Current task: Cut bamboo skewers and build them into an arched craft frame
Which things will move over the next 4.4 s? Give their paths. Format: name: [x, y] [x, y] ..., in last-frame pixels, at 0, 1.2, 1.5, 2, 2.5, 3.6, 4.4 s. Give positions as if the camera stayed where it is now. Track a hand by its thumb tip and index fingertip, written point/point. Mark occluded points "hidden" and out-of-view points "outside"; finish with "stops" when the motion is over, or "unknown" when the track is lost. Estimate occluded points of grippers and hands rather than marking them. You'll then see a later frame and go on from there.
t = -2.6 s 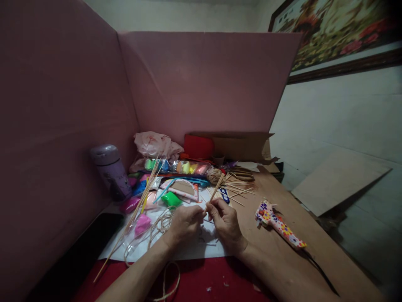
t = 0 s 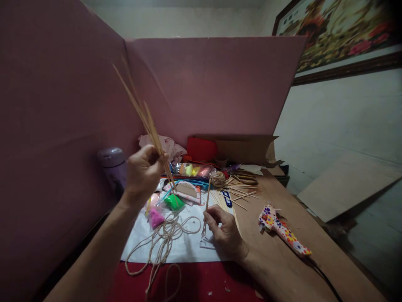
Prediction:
short bamboo sticks: [207, 208] [209, 205] [209, 203] [209, 203] [211, 200] [204, 209] [211, 205]
bundle of long bamboo skewers: [150, 130] [184, 141] [189, 148] [186, 156] [193, 160] stops
left hand: [168, 157]/[166, 161] [183, 152]/[184, 154] [185, 158]/[186, 157] [188, 152]/[188, 149] unknown
right hand: [207, 215]/[204, 218] [207, 210]/[206, 217] [208, 209]/[206, 217] [208, 208]/[207, 217] [209, 206]/[209, 215] [205, 212]/[204, 219] [209, 209]/[211, 216]

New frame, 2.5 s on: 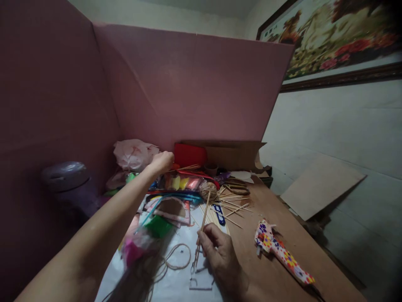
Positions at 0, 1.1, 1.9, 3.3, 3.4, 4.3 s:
short bamboo sticks: [203, 225] [195, 240] [204, 233] [215, 212] [214, 214] [223, 213]
cardboard arch with pink trim: [171, 209] [171, 209] [171, 209] [178, 217] [180, 219] [204, 214]
right hand: [201, 235]/[201, 245] [197, 245]/[195, 253] [201, 239]/[204, 248] [214, 222]/[213, 227] [215, 221]/[212, 229] [214, 222]/[221, 230]

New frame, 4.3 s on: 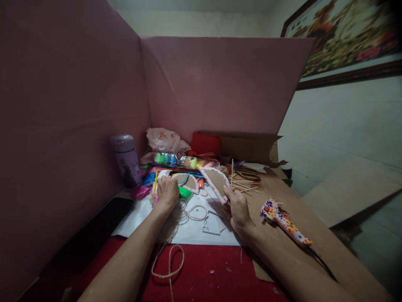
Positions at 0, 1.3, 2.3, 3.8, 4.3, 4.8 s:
short bamboo sticks: [232, 180] [231, 179] hidden [221, 179] [230, 177] [229, 180]
cardboard arch with pink trim: [215, 182] [213, 183] [206, 186] [188, 180] [195, 182] [187, 176]
left hand: [173, 183]/[177, 185] [199, 187]/[200, 184] [203, 182]/[207, 184] [187, 178]/[186, 179] [194, 178]/[196, 179] [188, 172]/[187, 178]
right hand: [224, 185]/[229, 194] [223, 185]/[227, 193] [212, 194]/[212, 201] [223, 186]/[219, 193] [229, 185]/[224, 189] [227, 186]/[222, 187]

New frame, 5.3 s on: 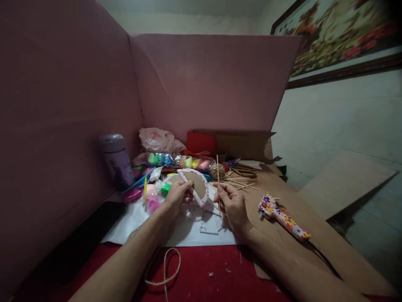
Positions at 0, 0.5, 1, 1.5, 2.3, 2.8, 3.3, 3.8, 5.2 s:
short bamboo sticks: [219, 183] [213, 191] [231, 180] [231, 184] [236, 191] stops
cardboard arch with pink trim: [195, 185] [199, 186] [194, 184] [189, 180] [188, 183] [187, 180] [186, 179] [189, 183] [189, 184]
left hand: [196, 181]/[193, 188] [203, 184]/[202, 188] [195, 182]/[195, 184] [198, 184]/[200, 181] [198, 183]/[200, 186] [203, 188]/[203, 186] [201, 187]/[200, 184] [201, 189]/[201, 187] [202, 189]/[204, 189]
right hand: [217, 186]/[213, 185] [210, 193]/[207, 188] [219, 186]/[223, 189] [220, 184]/[224, 188] [219, 186]/[224, 193] [217, 185]/[221, 192] [212, 190]/[214, 191] [212, 190]/[212, 194] [215, 188]/[216, 196]

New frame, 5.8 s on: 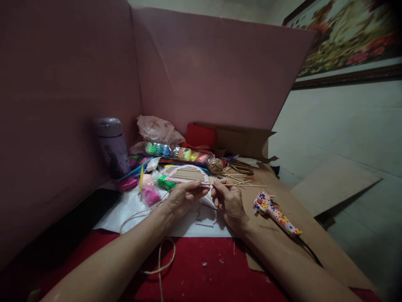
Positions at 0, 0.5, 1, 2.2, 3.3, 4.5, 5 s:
short bamboo sticks: [237, 185] [237, 185] [237, 186] [230, 176] [231, 192] [231, 186] [234, 182]
cardboard arch with pink trim: [188, 175] [188, 175] [187, 172] [180, 168] [186, 174] [182, 170] [185, 171]
left hand: [202, 183]/[204, 181] [204, 183]/[203, 181] [203, 182]/[201, 179] [196, 176]/[194, 173] [199, 182]/[202, 182] [198, 180]/[196, 177] [200, 181]/[197, 179]
right hand: [216, 181]/[216, 189] [215, 181]/[216, 188] [214, 182]/[212, 189] outside/[206, 293] [209, 187]/[207, 187] [207, 190]/[207, 191] [205, 185]/[205, 187]

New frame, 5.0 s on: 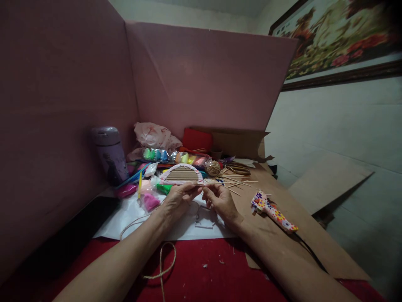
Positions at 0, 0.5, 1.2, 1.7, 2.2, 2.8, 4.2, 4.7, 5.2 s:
left hand: [197, 184]/[194, 182] [201, 185]/[198, 183] [199, 185]/[197, 182] [199, 186]/[198, 182] [201, 186]/[198, 183] stops
right hand: [202, 187]/[203, 189] [208, 183]/[207, 190] [209, 184]/[207, 187] [210, 183]/[208, 190] [208, 184]/[206, 188] [208, 184]/[209, 192] [208, 183]/[211, 192] [209, 183]/[209, 190] [211, 182]/[213, 188]

